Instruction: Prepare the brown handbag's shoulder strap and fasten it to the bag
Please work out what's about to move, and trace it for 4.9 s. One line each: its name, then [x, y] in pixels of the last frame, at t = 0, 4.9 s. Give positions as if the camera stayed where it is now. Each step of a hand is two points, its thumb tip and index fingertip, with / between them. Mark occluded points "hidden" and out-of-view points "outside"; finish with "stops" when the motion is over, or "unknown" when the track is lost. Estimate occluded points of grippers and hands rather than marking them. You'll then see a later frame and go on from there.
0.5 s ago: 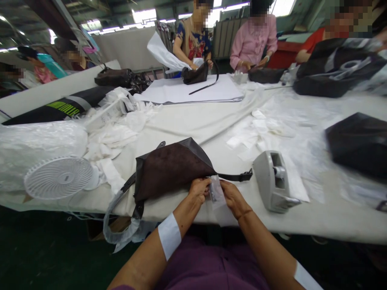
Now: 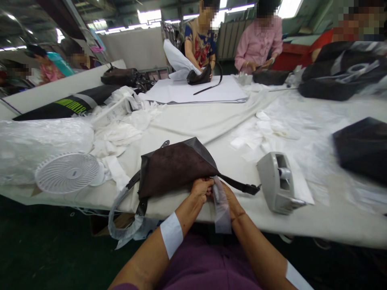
translucent plastic wrapping strip: [221, 206] [233, 190]
left hand: [219, 179]/[212, 181] [229, 189]/[219, 192]
right hand: [213, 177]/[209, 182] [243, 201]/[236, 196]

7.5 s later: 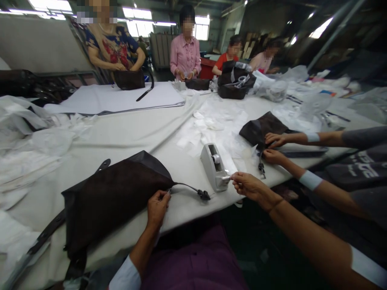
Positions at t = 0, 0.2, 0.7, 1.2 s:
piece of clear tape: [227, 178] [228, 180] [230, 182] [179, 205]
right hand: [230, 178]/[233, 179] [230, 182]/[233, 182] [231, 184]/[233, 186] [181, 206]/[184, 209]

